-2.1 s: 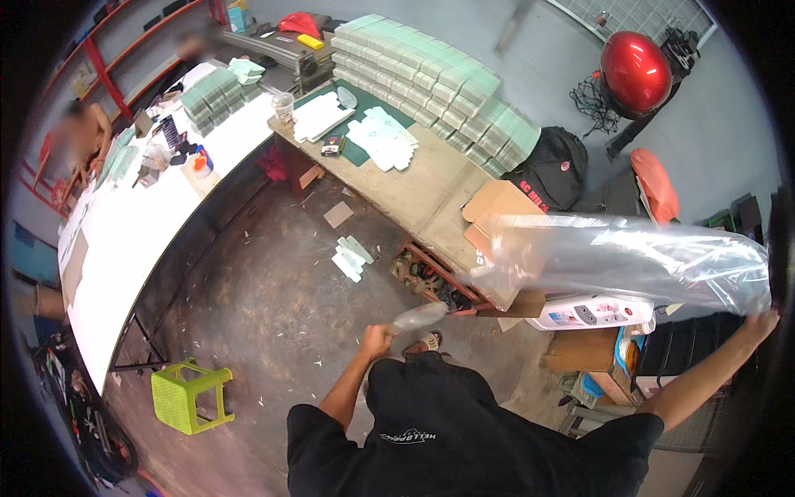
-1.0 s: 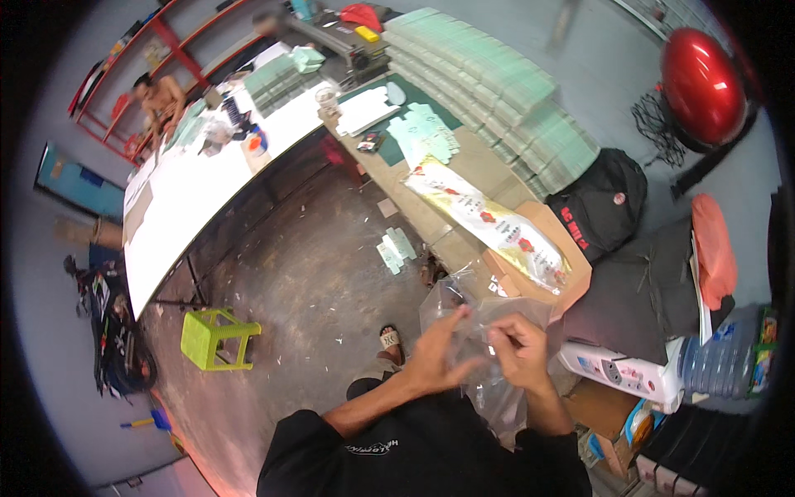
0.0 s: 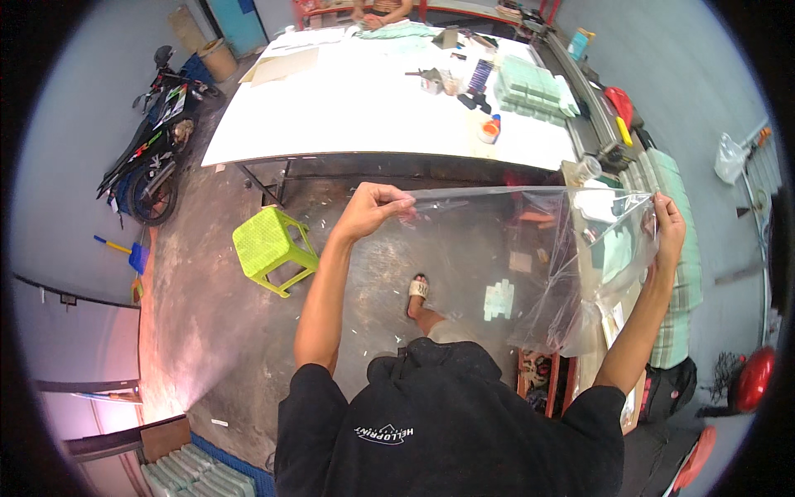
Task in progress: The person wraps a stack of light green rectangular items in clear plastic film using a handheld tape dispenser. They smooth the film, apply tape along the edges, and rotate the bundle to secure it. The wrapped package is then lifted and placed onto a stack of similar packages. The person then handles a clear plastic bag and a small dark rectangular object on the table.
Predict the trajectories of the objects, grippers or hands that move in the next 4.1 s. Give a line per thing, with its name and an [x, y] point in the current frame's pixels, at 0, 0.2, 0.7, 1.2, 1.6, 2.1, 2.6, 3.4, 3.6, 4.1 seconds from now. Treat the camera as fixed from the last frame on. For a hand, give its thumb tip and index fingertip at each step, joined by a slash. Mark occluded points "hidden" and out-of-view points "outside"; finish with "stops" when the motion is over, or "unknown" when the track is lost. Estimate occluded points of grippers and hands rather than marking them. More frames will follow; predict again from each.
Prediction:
clear plastic bag: [547, 255] [483, 202] [336, 139] [313, 95] [348, 100] [350, 110] [395, 149] [431, 184] [416, 170] [395, 194]
left hand: [408, 201]/[410, 203] [367, 148]/[370, 151] [203, 90]/[206, 91] [257, 41]/[259, 43] [332, 78]/[334, 69] [352, 132]/[353, 133] [389, 116]/[387, 125] [423, 164]/[420, 149] [399, 156]/[412, 139] [312, 202]/[313, 196]
right hand: [658, 194]/[651, 197] [598, 147]/[589, 156] [453, 175]/[454, 174] [440, 187]/[441, 185] [405, 167]/[408, 177] [367, 123]/[382, 129] [407, 164]/[416, 162] [451, 193]/[494, 165] [431, 171]/[437, 166] [432, 208]/[439, 202]

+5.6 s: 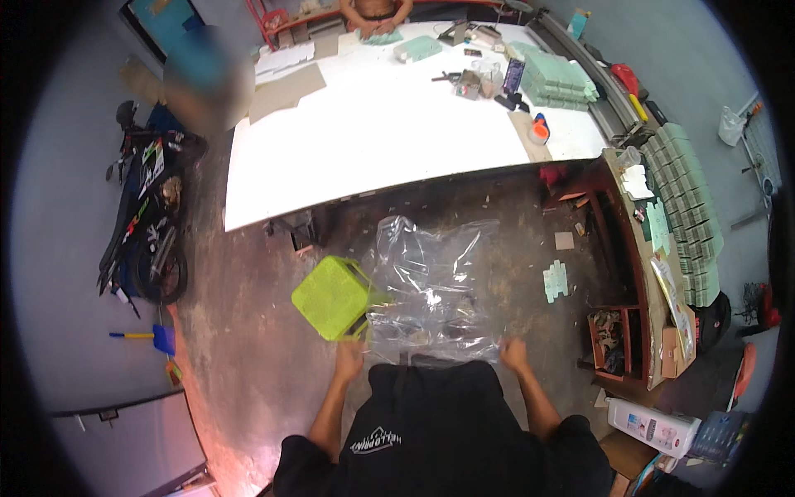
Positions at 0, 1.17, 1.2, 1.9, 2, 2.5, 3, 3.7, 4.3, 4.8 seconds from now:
clear plastic bag: [432, 292] [483, 263] [482, 261] [453, 178] [445, 165] [401, 120] [400, 81] [414, 126] [425, 121] [425, 121]
left hand: [358, 348]/[359, 341] [397, 282]/[386, 262] [395, 282]/[384, 260] [380, 199]/[371, 181] [366, 188]/[358, 176] [306, 136]/[320, 140] [315, 130]/[304, 119] [367, 169]/[354, 168] [398, 182]/[376, 164] [440, 149]/[419, 139]
right hand: [496, 344]/[495, 340] [547, 259]/[547, 241] [549, 252]/[550, 233] [526, 200]/[525, 178] [526, 177]/[526, 158] [498, 110]/[479, 115] [467, 94]/[471, 82] [454, 143]/[453, 136] [574, 91]/[586, 94] [579, 90]/[594, 96]

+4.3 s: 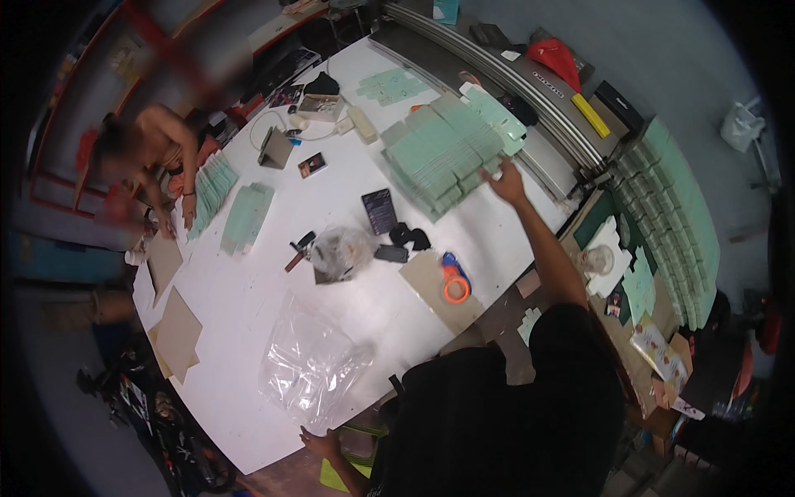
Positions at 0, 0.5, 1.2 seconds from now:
left hand: [332, 427]/[303, 422] [346, 403]/[320, 400] [421, 294]/[403, 281]
right hand: [478, 171]/[497, 154] [481, 132]/[504, 116] [462, 144]/[486, 111]

